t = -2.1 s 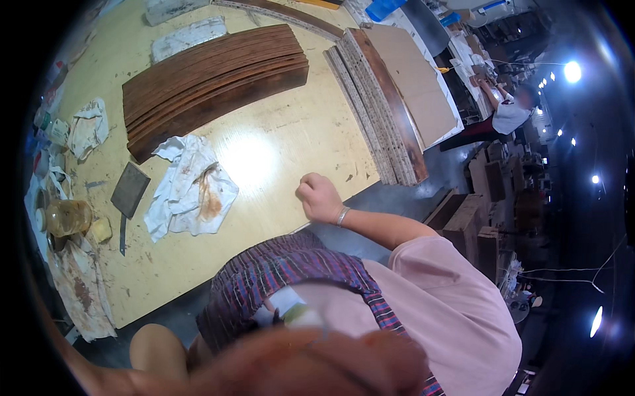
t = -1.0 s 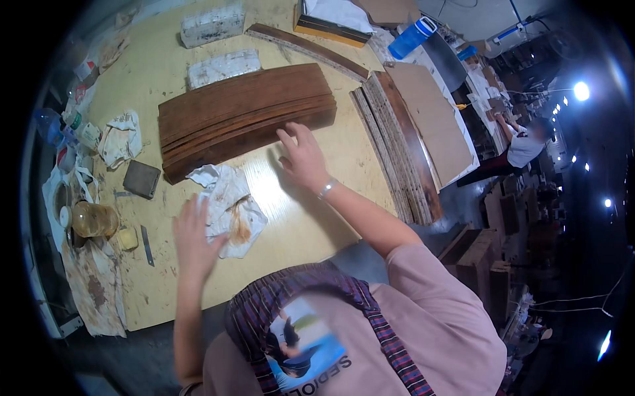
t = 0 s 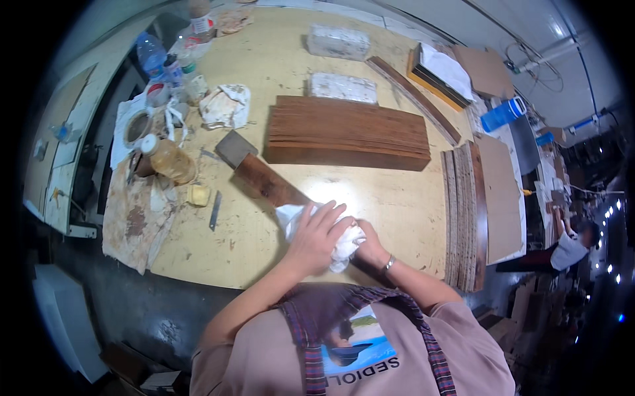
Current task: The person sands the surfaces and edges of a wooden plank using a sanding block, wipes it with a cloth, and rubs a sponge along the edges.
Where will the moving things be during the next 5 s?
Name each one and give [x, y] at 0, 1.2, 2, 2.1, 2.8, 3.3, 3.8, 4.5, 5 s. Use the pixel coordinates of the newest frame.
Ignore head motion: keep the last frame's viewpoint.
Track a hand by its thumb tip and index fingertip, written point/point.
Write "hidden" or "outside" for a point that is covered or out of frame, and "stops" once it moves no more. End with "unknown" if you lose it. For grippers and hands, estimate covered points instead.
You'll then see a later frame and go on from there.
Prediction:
dark brown wooden plank: [310, 215] [344, 182] [399, 139] [391, 146] [358, 154] [336, 189] [324, 259] [302, 259] [306, 256]
stained white wiping cloth: [322, 234] [335, 226] [276, 226] [263, 196] [253, 177] stops
left hand: [328, 236]/[342, 218] [339, 236]/[356, 219] [276, 237]/[290, 224] [261, 214]/[271, 192] [299, 224]/[300, 214] [224, 216]/[222, 211] [206, 216]/[205, 211] [262, 248]/[261, 242] [259, 234]/[258, 233]
right hand: [339, 232]/[342, 232] [354, 197]/[353, 205] [389, 154]/[398, 149] [386, 154]/[394, 150] [346, 189]/[350, 173] [368, 213]/[359, 205] [349, 251]/[344, 249] [347, 271]/[343, 248] [356, 276]/[352, 253]

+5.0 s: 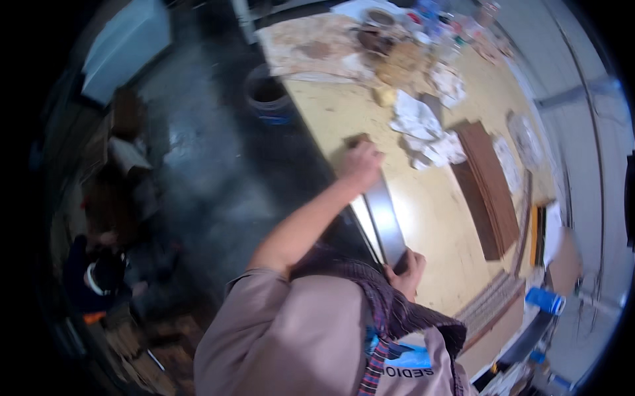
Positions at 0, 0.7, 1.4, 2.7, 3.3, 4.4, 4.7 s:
thin metal scraper blade: hidden hidden hidden [378, 149] [362, 122] [424, 286] [428, 277]
left hand: [377, 162]/[376, 161] [367, 161]/[366, 160] [398, 261]/[401, 263] [359, 139]/[356, 135] [347, 122]/[346, 116] [399, 269]/[401, 269] [403, 261]/[406, 261]
right hand: [387, 266]/[405, 248] [374, 248]/[397, 232] [387, 283]/[415, 272] [387, 281]/[409, 274] [386, 282]/[409, 275] [389, 279]/[417, 269] [387, 281]/[411, 272]

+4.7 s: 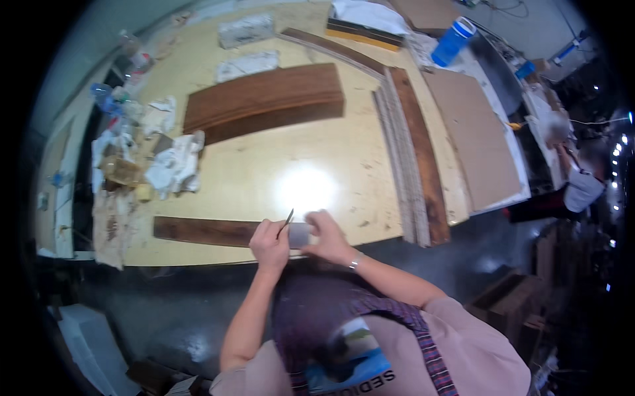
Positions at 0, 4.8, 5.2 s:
dark brown wooden plank: [228, 234] [278, 231] [228, 232]
thin metal scraper blade: [288, 220] hidden [252, 206]
right hand: [305, 248]/[307, 218] [290, 225]/[295, 222] [300, 220]/[302, 225]

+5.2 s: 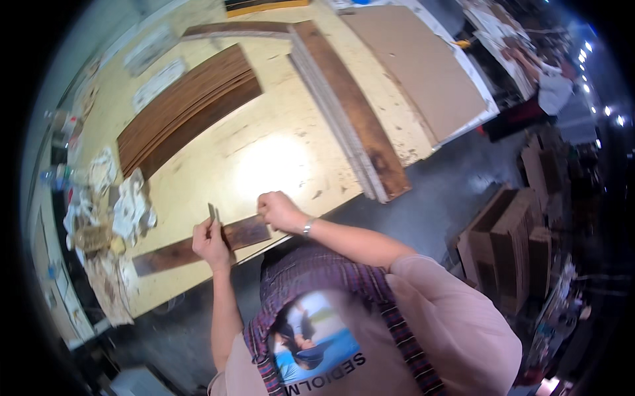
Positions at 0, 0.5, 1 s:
thin metal scraper blade: [212, 215] [138, 259] hidden
left hand: [212, 223]/[211, 222] [143, 264]/[141, 264] [232, 241]/[233, 244]
right hand: [260, 211]/[264, 215] [274, 247]/[262, 222] [282, 251]/[273, 225]

